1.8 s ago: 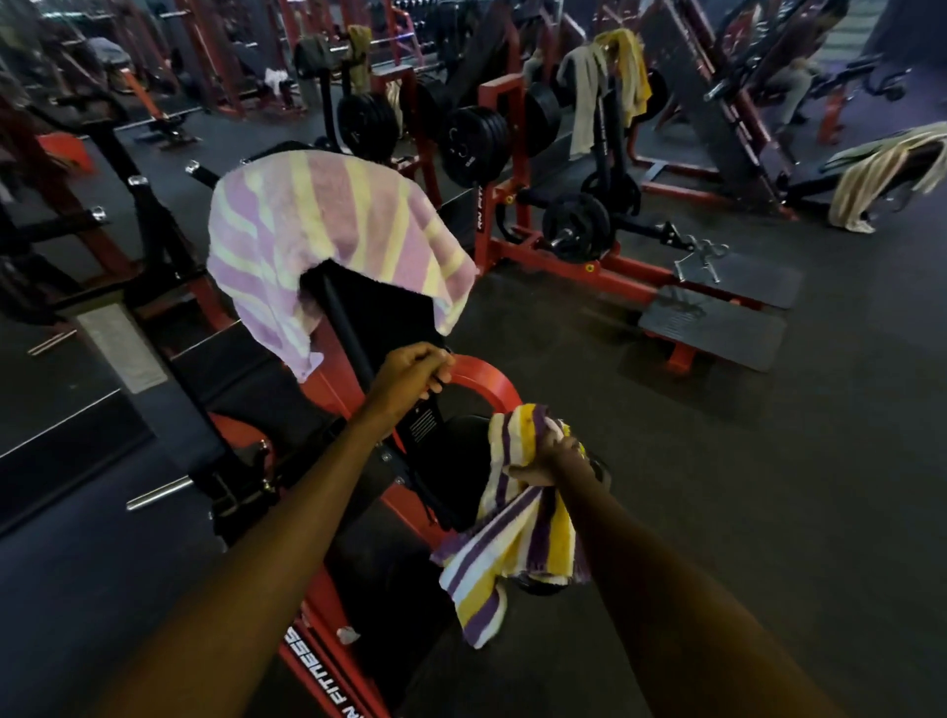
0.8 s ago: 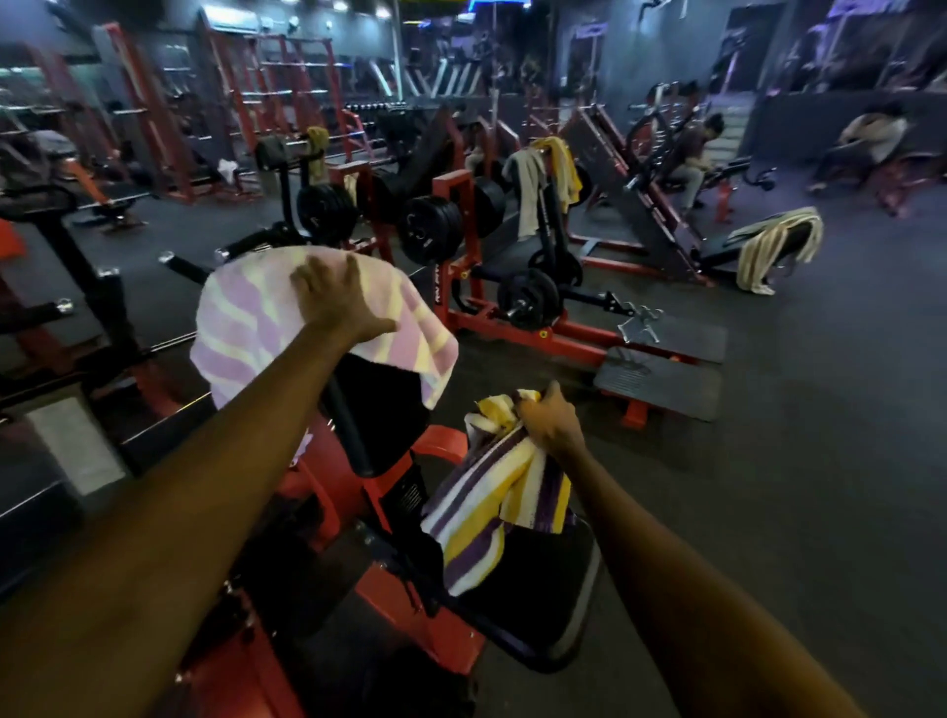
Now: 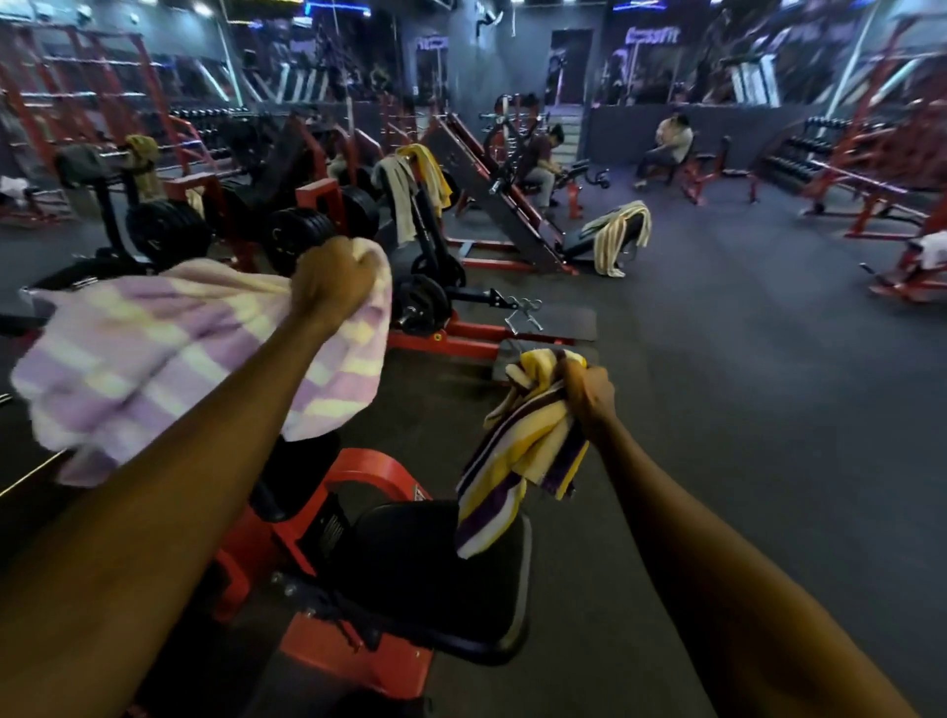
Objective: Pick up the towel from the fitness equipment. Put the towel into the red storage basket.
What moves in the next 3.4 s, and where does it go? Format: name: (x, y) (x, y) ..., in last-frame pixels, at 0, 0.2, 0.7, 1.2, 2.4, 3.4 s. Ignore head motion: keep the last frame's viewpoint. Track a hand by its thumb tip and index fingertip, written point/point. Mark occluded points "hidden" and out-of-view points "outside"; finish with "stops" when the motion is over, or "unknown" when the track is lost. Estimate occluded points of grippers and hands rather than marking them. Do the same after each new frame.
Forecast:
yellow, purple and white striped towel: (521, 437) (571, 436) (828, 476) outside outside outside
lilac and cream striped towel: (207, 352) (306, 360) (699, 444) outside outside outside
left hand: (364, 253)/(363, 254) (506, 255)/(485, 259) (817, 306)/(785, 331) outside outside outside
right hand: (564, 363)/(563, 377) (628, 359)/(628, 376) outside/(934, 398) outside outside outside

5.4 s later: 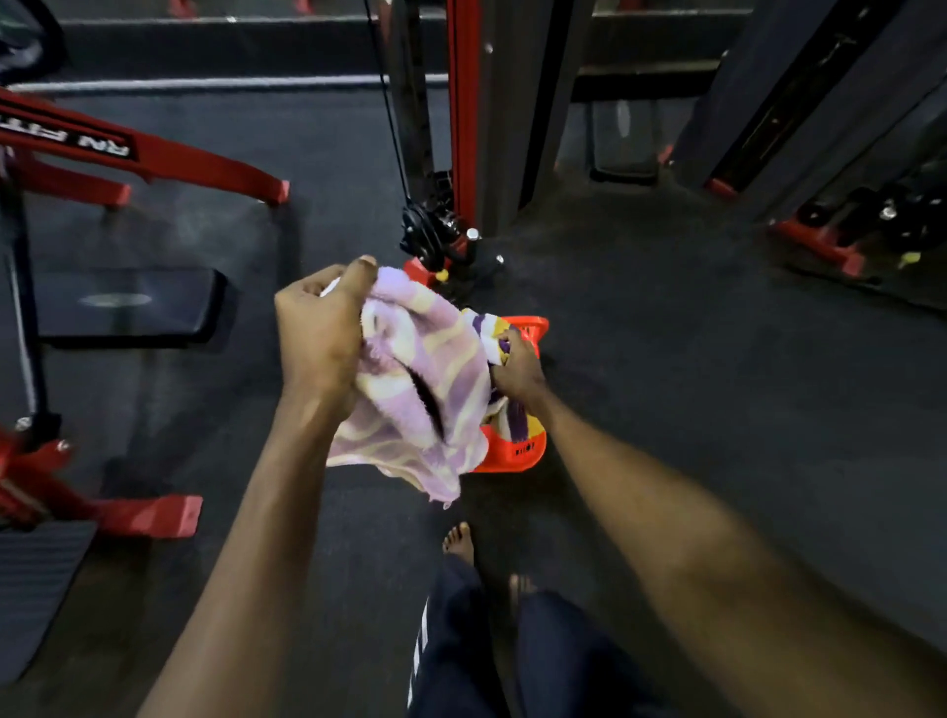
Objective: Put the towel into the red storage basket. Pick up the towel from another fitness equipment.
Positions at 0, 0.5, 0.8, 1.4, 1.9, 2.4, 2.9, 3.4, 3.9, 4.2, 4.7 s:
yellow, purple and white striped towel: (503, 378) (497, 427) (494, 447) (494, 447) (494, 447) hidden hidden hidden hidden hidden hidden
lilac and cream striped towel: (414, 382) (479, 349) (476, 376) (459, 413) (459, 413) (459, 413) hidden hidden hidden hidden hidden
left hand: (369, 259)/(376, 293) (457, 258)/(463, 276) (440, 325)/(444, 336) (427, 314)/(441, 314) (171, 152)/(198, 146) outside unknown

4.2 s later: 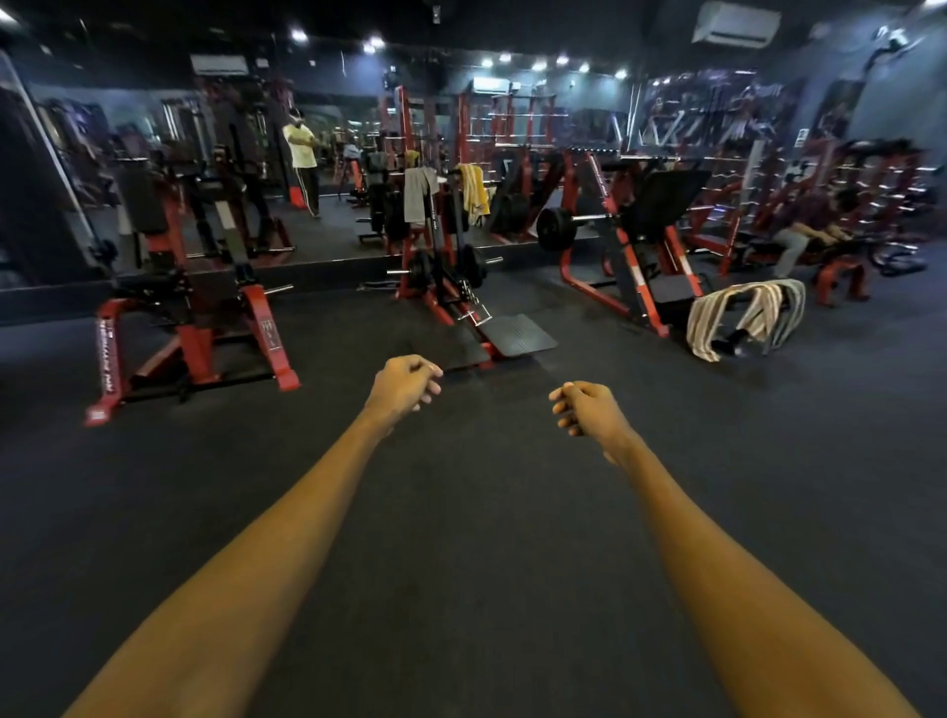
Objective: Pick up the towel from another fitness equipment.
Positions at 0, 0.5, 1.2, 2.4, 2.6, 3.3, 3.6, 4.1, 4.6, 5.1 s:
left hand: (425, 371)/(441, 377) (395, 288)/(405, 292) (375, 235)/(381, 239) (353, 194)/(357, 196) (352, 192)/(356, 194) (366, 179)/(369, 180) (375, 174)/(378, 175) (392, 167)/(394, 168) (406, 165)/(408, 166) (431, 157)/(432, 159)
right hand: (569, 386)/(551, 403) (489, 290)/(479, 299) (434, 236)/(428, 242) (396, 197)/(392, 202) (390, 194)/(386, 198) (400, 180)/(396, 182) (408, 175)/(404, 177) (413, 163)/(420, 170) (412, 166)/(418, 168) (430, 161)/(432, 167)

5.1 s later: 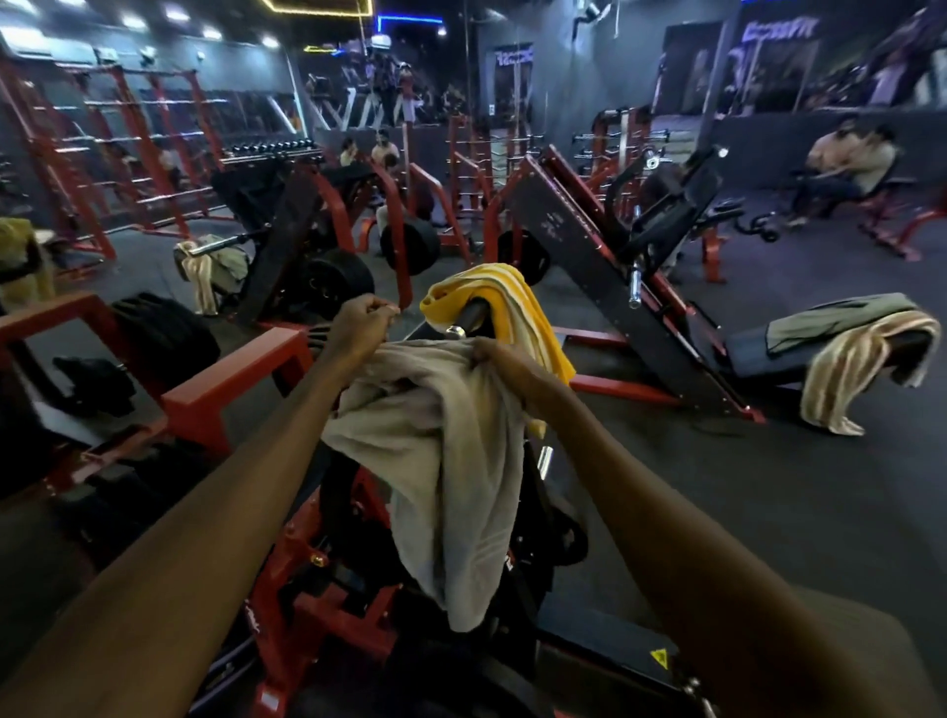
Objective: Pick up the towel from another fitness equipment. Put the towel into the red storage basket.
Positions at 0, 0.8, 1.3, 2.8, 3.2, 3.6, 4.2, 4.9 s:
plain light grey towel: (444, 462) (646, 481) (660, 499) hidden hidden hidden hidden hidden
yellow and white striped towel: (500, 314) (514, 331) (510, 324) hidden hidden hidden hidden hidden
left hand: (394, 308)/(402, 313) (533, 302)/(513, 251) (527, 299)/(520, 289) unknown
right hand: (472, 350)/(468, 365) (649, 374)/(645, 384) (681, 388)/(682, 397) unknown

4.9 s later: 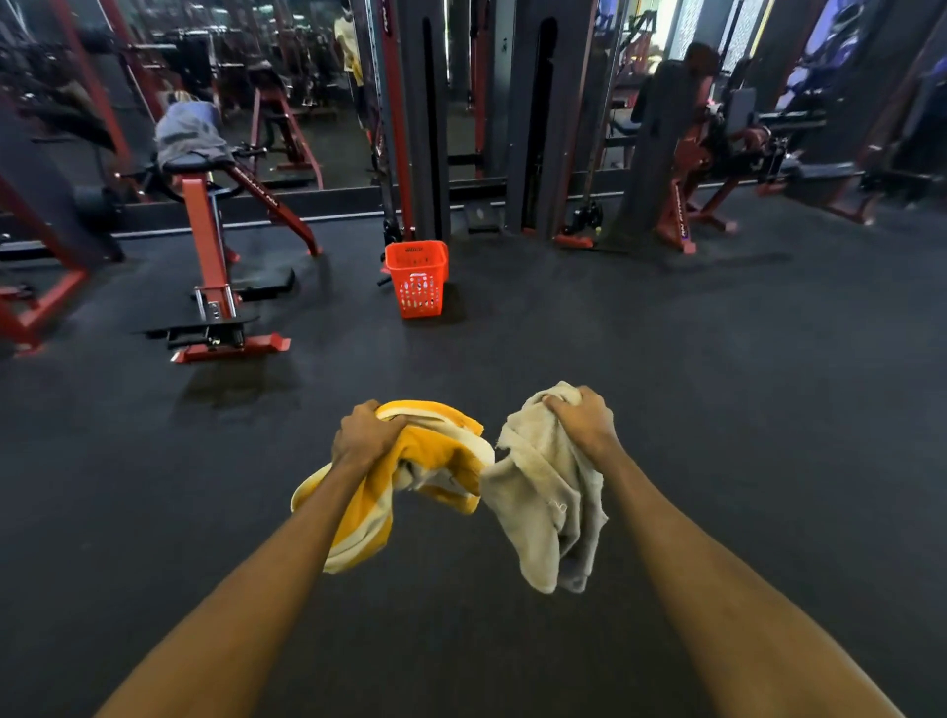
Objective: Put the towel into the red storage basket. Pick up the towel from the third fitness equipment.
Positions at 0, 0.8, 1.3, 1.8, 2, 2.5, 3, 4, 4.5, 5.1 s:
plain light grey towel: (546, 486) (477, 268) (446, 219) (438, 191) (431, 189) (413, 181) (413, 229) (406, 231) (406, 231) hidden
yellow and white striped towel: (397, 466) (396, 298) (385, 257) (380, 241) (379, 236) (377, 231) (390, 266) (415, 302) (415, 302) hidden
left hand: (406, 410)/(379, 403) (400, 228)/(388, 228) (388, 190)/(381, 192) (385, 174)/(375, 177) (382, 169)/(374, 172) (379, 167)/(374, 170) (389, 209)/(387, 207) (400, 229)/(403, 226) (341, 163)/(346, 160) (245, 144)/(248, 143)
right hand: (549, 395)/(562, 396) (473, 230)/(482, 235) (445, 192)/(453, 198) (435, 175)/(442, 180) (426, 172)/(433, 178) (417, 172)/(422, 174) (416, 229)/(417, 232) (416, 227)/(412, 229) (356, 172)/(353, 171) (243, 136)/(250, 139)

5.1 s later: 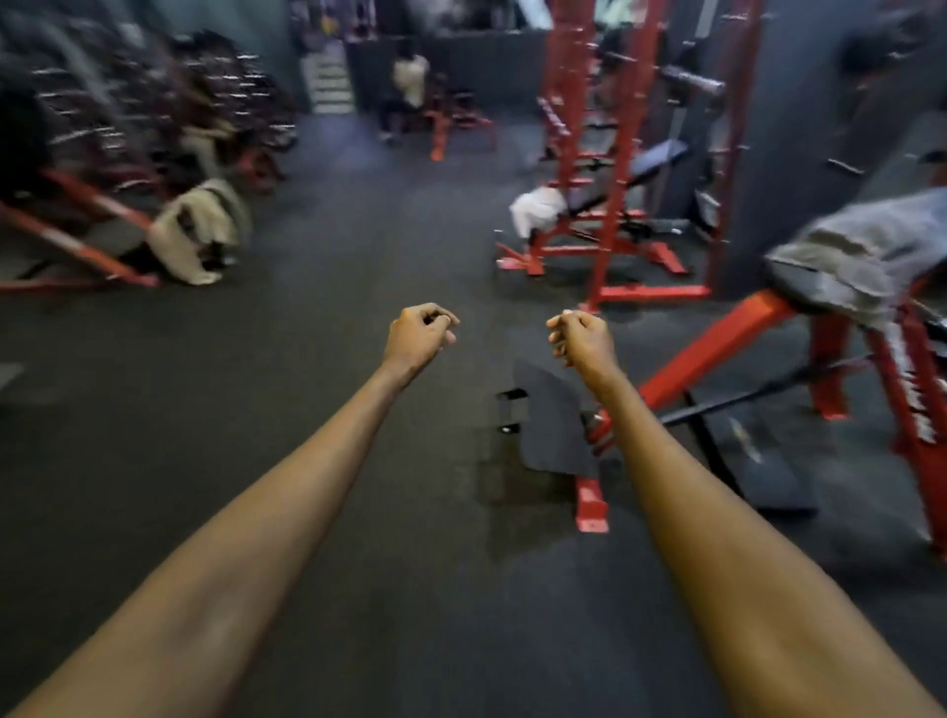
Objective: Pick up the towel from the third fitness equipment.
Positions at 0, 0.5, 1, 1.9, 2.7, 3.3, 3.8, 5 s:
left hand: (429, 327)/(446, 331) (184, 306)/(203, 308) (156, 277)/(171, 278) (90, 209)/(110, 222) (76, 173)/(85, 180) (102, 155)/(108, 159) (105, 151)/(111, 153) (143, 159)/(147, 160)
right hand: (551, 315)/(537, 329) (309, 255)/(298, 273) (267, 224)/(259, 255) (179, 185)/(185, 204) (143, 161)/(149, 173) (154, 156)/(157, 160) (152, 153)/(156, 157) (171, 172)/(177, 175)

